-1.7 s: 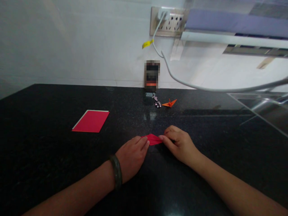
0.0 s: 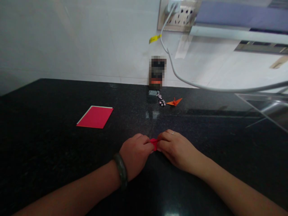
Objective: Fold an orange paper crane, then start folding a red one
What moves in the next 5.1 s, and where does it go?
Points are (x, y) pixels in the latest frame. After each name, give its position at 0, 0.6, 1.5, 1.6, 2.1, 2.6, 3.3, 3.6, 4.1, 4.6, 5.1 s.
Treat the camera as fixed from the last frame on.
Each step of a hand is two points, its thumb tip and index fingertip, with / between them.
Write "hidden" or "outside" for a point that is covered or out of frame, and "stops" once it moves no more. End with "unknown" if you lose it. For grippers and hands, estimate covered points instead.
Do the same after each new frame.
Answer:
left hand: (152, 148)/(152, 151) (152, 147)/(152, 150) (152, 149)/(155, 150) (151, 153)/(157, 151) (150, 155)/(155, 152) (150, 157)/(155, 153) (150, 151)/(155, 145) (149, 149)/(152, 144) (152, 153)/(152, 153) (150, 150)/(151, 154) (149, 147)/(150, 152)
right hand: (159, 148)/(159, 150) (157, 147)/(155, 150) (157, 145)/(157, 149) (158, 145)/(159, 149) (158, 146)/(159, 149) (157, 161)/(157, 152) (161, 147)/(162, 147) (161, 148)/(161, 153) (159, 148)/(158, 151) (158, 151)/(156, 152) (157, 146)/(157, 152)

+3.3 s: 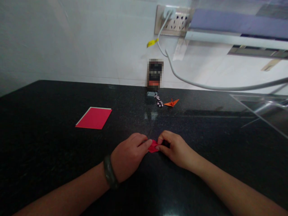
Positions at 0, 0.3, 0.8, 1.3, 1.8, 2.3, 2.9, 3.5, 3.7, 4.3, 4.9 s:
left hand: (148, 150)/(153, 144) (147, 148)/(149, 143) (149, 152)/(150, 152) (148, 149)/(149, 153) (147, 146)/(148, 152) (145, 145)/(146, 150) (145, 147)/(147, 150) (143, 155)/(147, 152) (142, 154)/(146, 151) (142, 150)/(149, 147) (148, 149)/(146, 153)
right hand: (159, 146)/(160, 146) (159, 147)/(158, 152) (156, 147)/(156, 150) (155, 150)/(154, 151) (154, 146)/(155, 151) (155, 145)/(155, 149) (155, 153)/(151, 152) (157, 152)/(157, 155) (160, 155)/(159, 156) (154, 163)/(150, 163) (152, 151)/(153, 152)

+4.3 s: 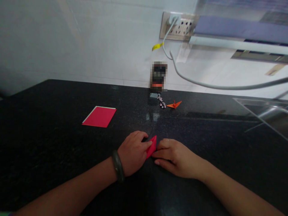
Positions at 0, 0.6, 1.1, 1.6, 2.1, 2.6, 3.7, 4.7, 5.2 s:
partly folded red origami paper: (152, 147) (153, 146) (152, 145) (152, 145) (151, 145) (151, 145) (153, 144) (152, 145) (154, 141)
left hand: (146, 149)/(152, 146) (151, 147)/(149, 151) (148, 147)/(149, 150) (149, 145)/(148, 151) (147, 146)/(149, 150) (147, 144)/(148, 149) (147, 155)/(150, 152) (150, 150)/(151, 149) (151, 143)/(152, 145)
right hand: (158, 161)/(154, 161) (155, 150)/(156, 151) (155, 147)/(155, 150) (155, 146)/(156, 150) (155, 146)/(155, 150) (155, 145)/(155, 150) (156, 155)/(154, 151) (156, 151)/(152, 145) (162, 138)/(158, 132)

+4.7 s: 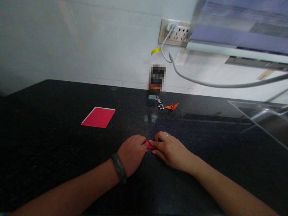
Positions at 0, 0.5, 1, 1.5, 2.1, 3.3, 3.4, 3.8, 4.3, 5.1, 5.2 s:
partly folded red origami paper: (150, 145) (152, 141) (155, 142) (153, 141) (150, 139) (149, 137) (148, 136) (148, 135) (148, 134) (151, 142) (152, 143)
left hand: (148, 150)/(149, 149) (149, 142)/(150, 144) (155, 143)/(156, 143) (154, 141)/(152, 143) (156, 145)/(154, 143) (153, 143)/(155, 145) (152, 143)/(154, 145) (149, 140)/(152, 142) (152, 139)/(152, 143) (147, 142)/(152, 137) (147, 143)/(152, 138)
right hand: (154, 151)/(150, 145) (159, 138)/(156, 132) (158, 140)/(158, 144) (156, 139)/(158, 141) (156, 143)/(156, 146) (155, 145)/(151, 143) (155, 145)/(149, 142) (157, 142)/(152, 140) (154, 145)/(149, 142) (159, 148)/(154, 146) (160, 147)/(154, 146)

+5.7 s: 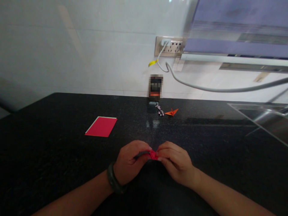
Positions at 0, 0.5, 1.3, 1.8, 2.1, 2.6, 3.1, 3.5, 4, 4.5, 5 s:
left hand: (149, 155)/(153, 153) (153, 160)/(158, 159) (154, 158)/(157, 159) (156, 161)/(156, 161) (157, 160)/(156, 160) (157, 157)/(152, 157) (157, 154)/(158, 155) (156, 152)/(157, 155) (158, 153)/(157, 157) (157, 149)/(155, 154) (158, 150)/(157, 154)
right hand: (161, 158)/(155, 158) (159, 165)/(154, 153) (160, 164)/(158, 156) (160, 168)/(162, 159) (160, 164)/(164, 158) (159, 157)/(161, 158) (159, 155)/(161, 157) (158, 150)/(158, 152) (159, 153)/(160, 157) (159, 152)/(157, 153) (157, 151)/(159, 156)

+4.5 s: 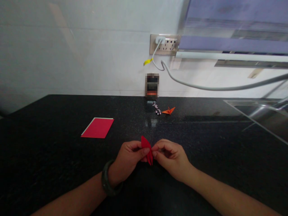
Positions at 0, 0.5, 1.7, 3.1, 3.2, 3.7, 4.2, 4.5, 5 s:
partly folded red origami paper: (147, 150) (148, 150) (149, 146) (145, 140) (145, 139) (157, 144) (160, 146) (160, 147) (158, 144)
left hand: (152, 149)/(150, 155) (153, 150)/(152, 154) (154, 141)/(149, 149) (147, 134)/(142, 144) (149, 135)/(143, 144) (162, 148)/(161, 155) (164, 152)/(165, 160) (164, 152)/(163, 161) (163, 150)/(161, 158)
right hand: (154, 152)/(152, 153) (152, 152)/(154, 156) (147, 151)/(147, 155) (146, 154)/(151, 163) (150, 150)/(155, 156) (156, 140)/(158, 140) (154, 144)/(157, 148) (181, 117)/(177, 119) (171, 123)/(167, 128)

